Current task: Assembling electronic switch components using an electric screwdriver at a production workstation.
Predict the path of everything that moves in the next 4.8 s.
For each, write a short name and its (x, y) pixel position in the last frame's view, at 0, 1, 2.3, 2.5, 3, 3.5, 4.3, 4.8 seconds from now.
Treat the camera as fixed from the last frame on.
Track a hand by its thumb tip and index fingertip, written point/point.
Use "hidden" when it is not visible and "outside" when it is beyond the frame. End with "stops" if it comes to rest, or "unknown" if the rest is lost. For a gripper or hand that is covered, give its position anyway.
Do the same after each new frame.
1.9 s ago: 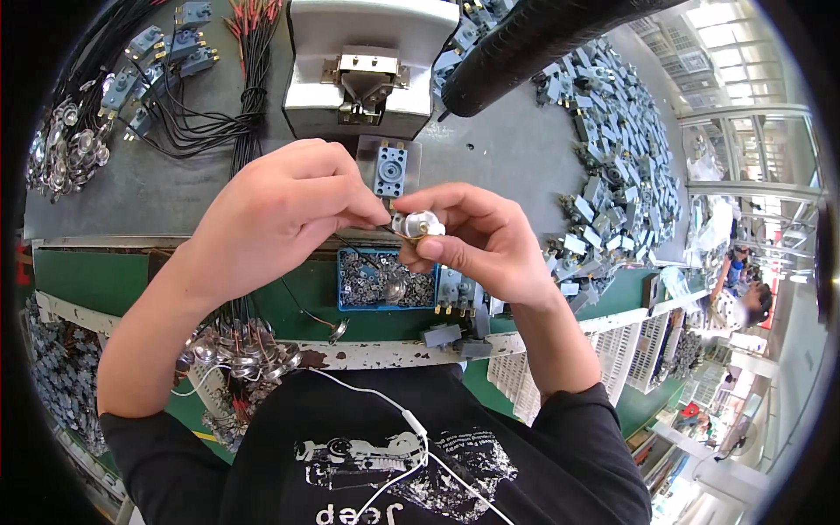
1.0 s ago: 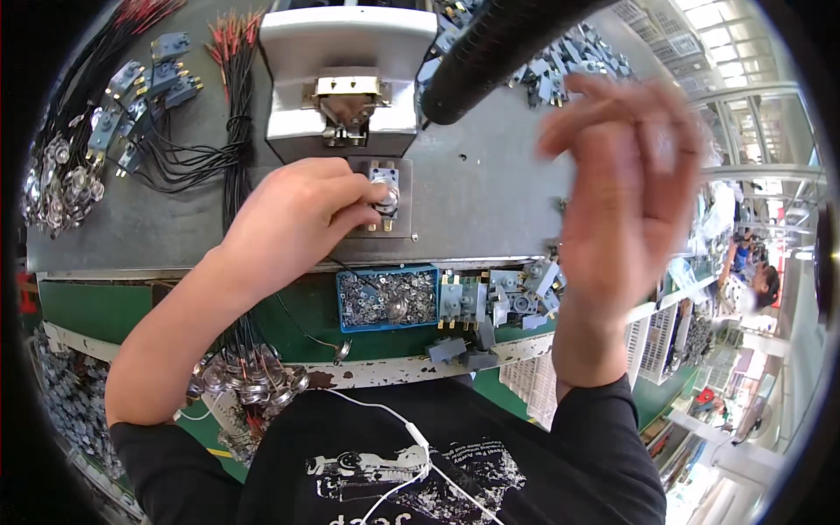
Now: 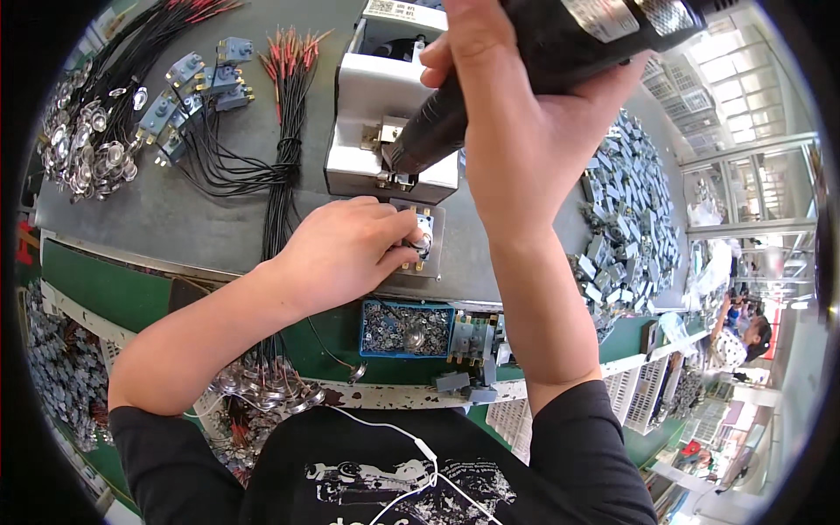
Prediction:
black electric screwdriver: (545, 52) (579, 108) (609, 182) (606, 163) (652, 134) (486, 52) (535, 48) (521, 63)
left hand: (411, 257)/(405, 240) (407, 258)/(405, 239) (399, 286)/(408, 273) (394, 338)/(391, 337) (427, 346)/(435, 334) (415, 346)/(417, 337) (406, 331)/(409, 322) (392, 264)/(392, 256)
right hand: outside (467, 79)/(499, 57) (608, 119)/(580, 73) (583, 134)/(564, 106) (653, 85)/(633, 56) outside (485, 18)/outside (430, 24)/outside

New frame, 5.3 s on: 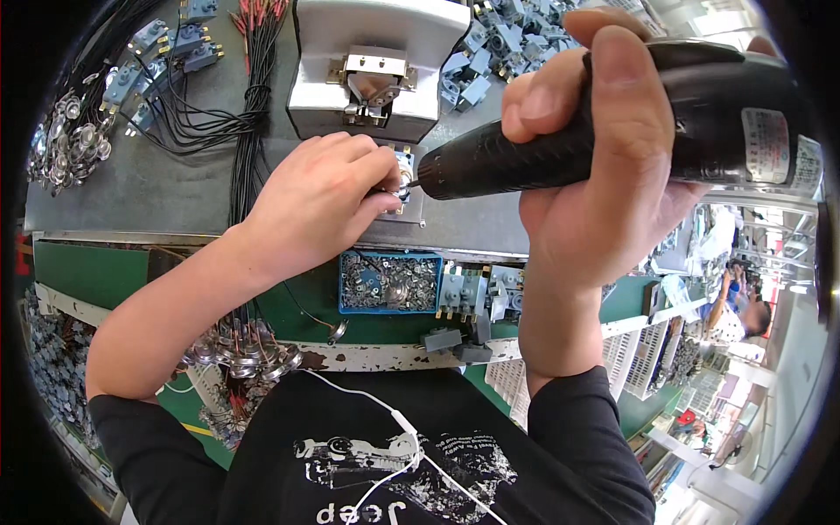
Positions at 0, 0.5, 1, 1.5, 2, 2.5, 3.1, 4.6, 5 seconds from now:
black electric screwdriver: (630, 129) (595, 113) (614, 117) (607, 135) (580, 103) (551, 19) stops
blue-grey switch housing: (400, 177) (400, 177) (400, 177) (400, 177) (400, 177) (299, 38) (216, 26) stops
blue-grey switch housing: hidden hidden hidden hidden hidden hidden (595, 148) (392, 177) (394, 175)
round metal capsule with black lead: (398, 182) (397, 187) (396, 184) (398, 186) (352, 119) (296, 42) hidden hidden hidden
round metal capsule with black lead: hidden hidden hidden hidden hidden hidden hidden (410, 318) (434, 272)
left hand: (387, 202)/(382, 187) (391, 201)/(390, 172) (393, 201)/(396, 166) (394, 202)/(406, 161) (394, 206)/(410, 164) (264, 69)/(263, 21) (257, 214)/(263, 206) (308, 279)/(314, 265) (335, 255)/(349, 244)
right hand: (487, 27)/outside (508, 73)/(534, 26) (517, 19)/outside (544, 77)/(652, 4) (559, 71)/outside (710, 128)/(758, 125) (584, 156)/(590, 136) (397, 214)/(391, 175) (392, 311)/(377, 257)

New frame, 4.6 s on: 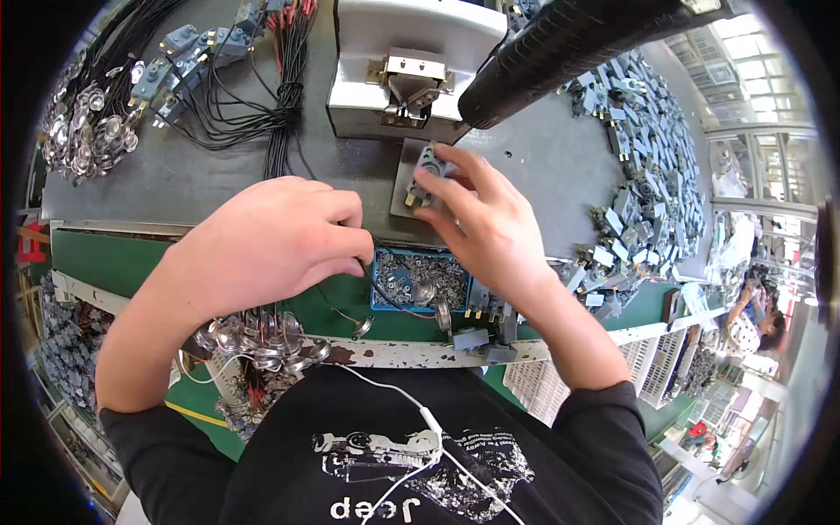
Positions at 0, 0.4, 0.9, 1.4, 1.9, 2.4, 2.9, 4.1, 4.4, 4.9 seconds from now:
black electric screwdriver: (584, 33) (584, 33) (584, 33) (584, 33) (584, 33) (584, 33) (584, 33) outside outside (572, 24)
round metal capsule with black lead: (444, 316) (473, 274) (508, 219) (451, 239) (453, 238) (415, 257) (440, 154) (417, 174) (423, 172) (427, 174)
left hand: (343, 275)/(350, 261) (372, 253)/(387, 242) (364, 210)/(390, 192) (374, 231)/(372, 219) (385, 224)/(403, 219) (387, 281)/(403, 269) (400, 190)/(415, 159) (410, 198)/(402, 179) stops
right hand: (431, 214)/(427, 176) (425, 309)/(413, 255) (462, 225)/(458, 188) (437, 233)/(415, 233) (447, 252)/(424, 210) (425, 277)/(413, 252) (473, 202)/(476, 150) outside outside outside

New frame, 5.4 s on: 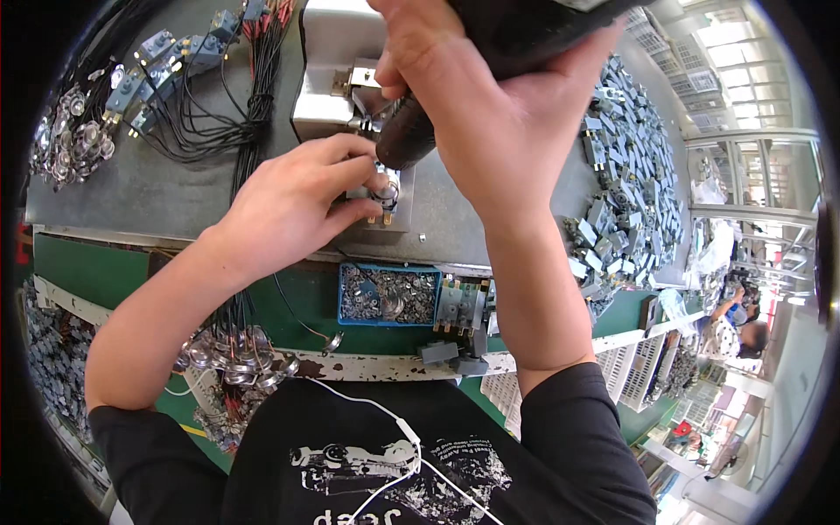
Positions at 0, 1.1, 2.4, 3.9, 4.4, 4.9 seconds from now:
black electric screwdriver: (499, 33) (664, 110) (553, 7) (598, 120) (571, 100) (553, 80)
left hand: (368, 211)/(366, 186) (356, 318)/(357, 312) (365, 219)/(371, 208) (377, 212)/(377, 182) (377, 212)/(380, 173) (380, 215)/(385, 172)
right hand: (366, 2)/outside (587, 49)/(662, 39) outside (428, 66)/outside (425, 84)/outside (364, 74)/outside

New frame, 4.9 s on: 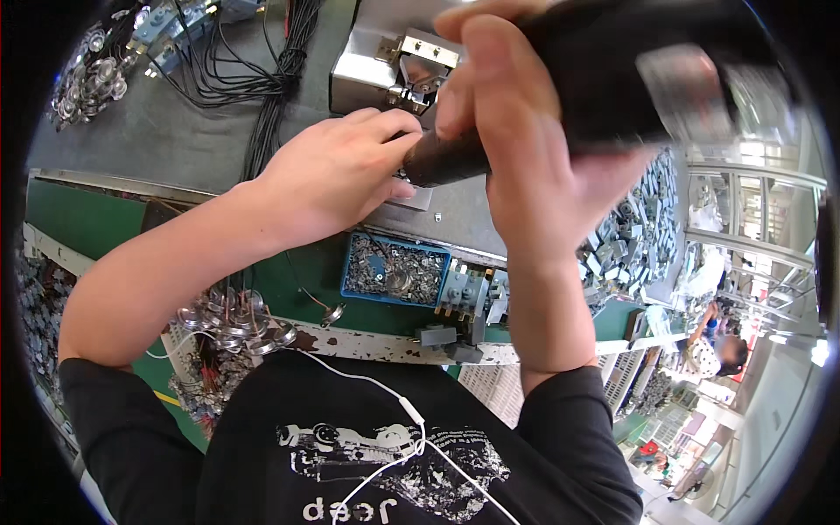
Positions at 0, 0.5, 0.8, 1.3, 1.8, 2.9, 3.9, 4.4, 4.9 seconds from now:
black electric screwdriver: (597, 85) (625, 61) stops
blue-grey switch housing: (402, 176) (373, 62) outside outside stops
blue-grey switch housing: hidden hidden hidden (584, 132) (561, 220) (415, 164) stops
round metal capsule with black lead: hidden hidden hidden hidden hidden (387, 327) (460, 216) (478, 222) (421, 224)
left hand: (400, 190)/(412, 148) (349, 88)/(383, 40) outside (257, 263)/(270, 247) (232, 228)/(250, 221) (358, 243)/(384, 235) (362, 203)/(373, 192) (363, 206)/(402, 210) (363, 261)/(380, 245)
right hand: (463, 35)/outside (716, 150)/(767, 174) (577, 146)/(585, 115) (578, 136)/(587, 116) (558, 238)/(558, 181) (383, 352)/(363, 296) (454, 197)/(430, 187) (444, 235)/(425, 187) (424, 238)/(414, 209)

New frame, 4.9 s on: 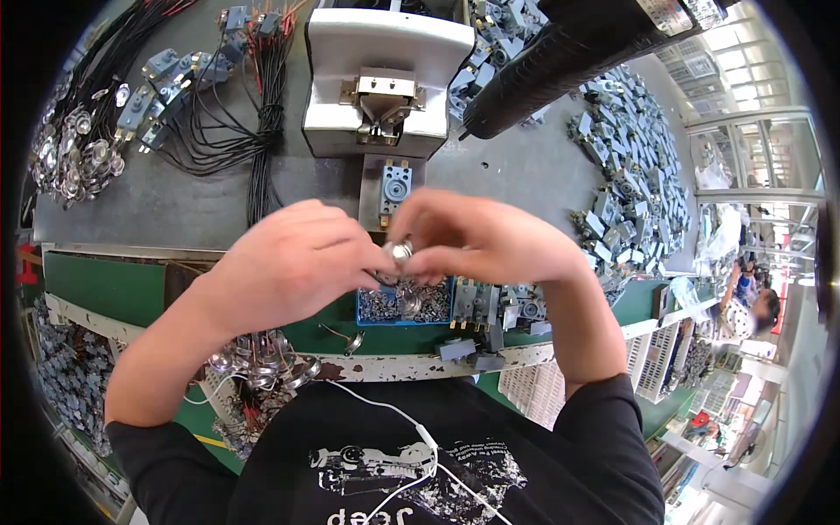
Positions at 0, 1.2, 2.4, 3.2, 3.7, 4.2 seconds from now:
black electric screwdriver: (584, 39) (555, 17) (536, 31) (502, 59) (529, 84) outside
round metal capsule with black lead: (399, 255) (403, 190) stops
left hand: (368, 290)/(379, 273) (379, 210)/(381, 192) (380, 213)/(384, 192) (378, 214)/(381, 191) (365, 313)/(368, 307) (377, 319)/(382, 310)
right hand: (422, 259)/(408, 233) outside (403, 8)/outside (368, 61)/outside (562, 50)/(625, 19) outside

